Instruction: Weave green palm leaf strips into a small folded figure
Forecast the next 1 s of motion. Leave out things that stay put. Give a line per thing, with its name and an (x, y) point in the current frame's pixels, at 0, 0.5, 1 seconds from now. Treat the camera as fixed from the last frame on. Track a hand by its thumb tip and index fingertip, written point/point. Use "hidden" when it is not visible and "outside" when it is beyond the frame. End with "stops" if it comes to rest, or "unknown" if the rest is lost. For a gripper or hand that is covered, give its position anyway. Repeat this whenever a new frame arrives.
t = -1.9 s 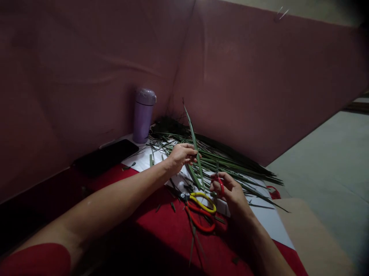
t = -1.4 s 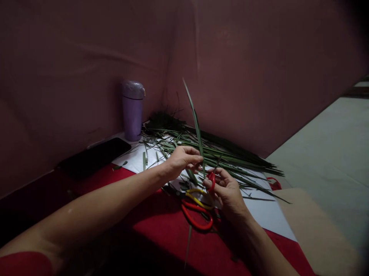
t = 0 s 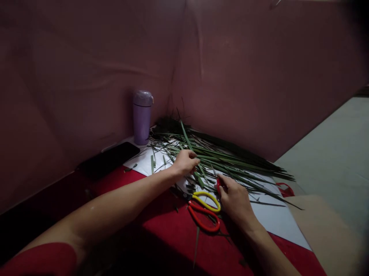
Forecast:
purple thermos bottle: (142, 123) (141, 119) (153, 107)
purple thermos lid: (143, 98) (141, 99) (158, 81)
left hand: (200, 161)/(200, 159) (152, 116)/(132, 110) (163, 115)/(148, 104)

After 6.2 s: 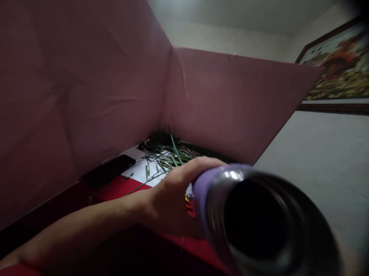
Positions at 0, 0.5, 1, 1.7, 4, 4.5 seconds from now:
purple thermos bottle: (231, 203) (190, 158) (179, 160) (181, 161) (180, 161) (164, 143)
purple thermos lid: hidden (211, 175) (207, 175) (197, 140) (182, 143) (164, 120)
left hand: (226, 236)/(234, 169) (198, 170)/(191, 151) (187, 168)/(181, 154) (187, 173)/(182, 157) (187, 172)/(181, 155) (173, 146)/(163, 138)

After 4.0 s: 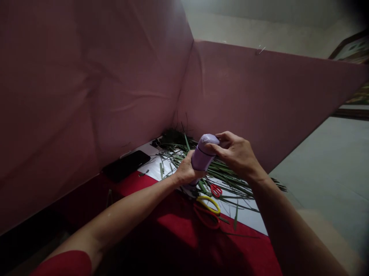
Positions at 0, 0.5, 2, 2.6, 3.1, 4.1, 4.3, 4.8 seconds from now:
long green palm leaf strip: (188, 145) (188, 145) (196, 158) (204, 149) (204, 152) (211, 155) stops
small red scissors: (215, 189) (215, 189) (214, 187) (221, 183) (218, 186) (221, 183) stops
purple thermos bottle: (200, 162) (184, 142) (157, 135) stops
purple thermos lid: (208, 143) (186, 118) (160, 115) stops
left hand: (208, 174)/(201, 155) (194, 145)/(183, 136) (203, 170)/(205, 172) (210, 163)/(205, 166) (211, 166)/(207, 168) (217, 171)/(216, 174) (216, 172)/(218, 170) (216, 175)/(214, 176)
right hand: (212, 144)/(216, 135) (229, 180)/(229, 181) (219, 189)/(216, 186) (221, 187)/(220, 184) (214, 184)/(216, 181) (218, 183)/(219, 177) (219, 183)/(218, 175) (216, 182)/(220, 177)

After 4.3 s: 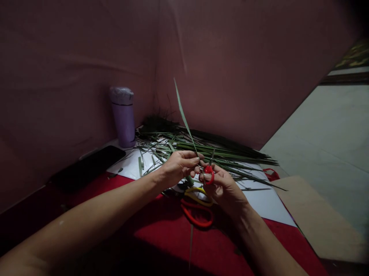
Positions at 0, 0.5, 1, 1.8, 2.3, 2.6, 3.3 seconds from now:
long green palm leaf strip: (190, 135) (194, 137) (196, 144) (193, 141) (195, 140) (198, 142) (196, 144)
left hand: (201, 160)/(204, 158) (202, 164)/(200, 165) (201, 165)/(201, 164) (200, 164)/(200, 163) (202, 165)/(202, 163) stops

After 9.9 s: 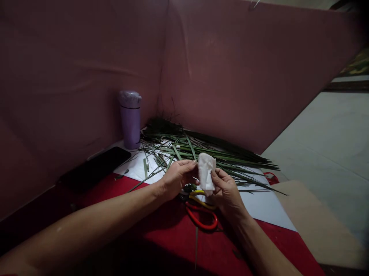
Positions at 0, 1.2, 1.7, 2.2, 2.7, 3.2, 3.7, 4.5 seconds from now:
white tissue: (206, 172) (203, 169) (209, 168) (207, 172) (202, 173) (210, 172) (205, 181) (212, 171)
left hand: (199, 164)/(203, 168) (193, 157)/(194, 163) (206, 181)/(206, 174) (191, 163)/(192, 164) (197, 168)/(197, 168) (190, 171)/(192, 171) (199, 185)/(206, 174) (190, 178)/(198, 174)
right hand: (212, 171)/(208, 168) (217, 169)/(213, 162) (219, 169)/(214, 163) (221, 168)/(216, 163) (216, 172)/(206, 174) (222, 167)/(219, 164) (223, 168)/(218, 164) (230, 164)/(225, 161)

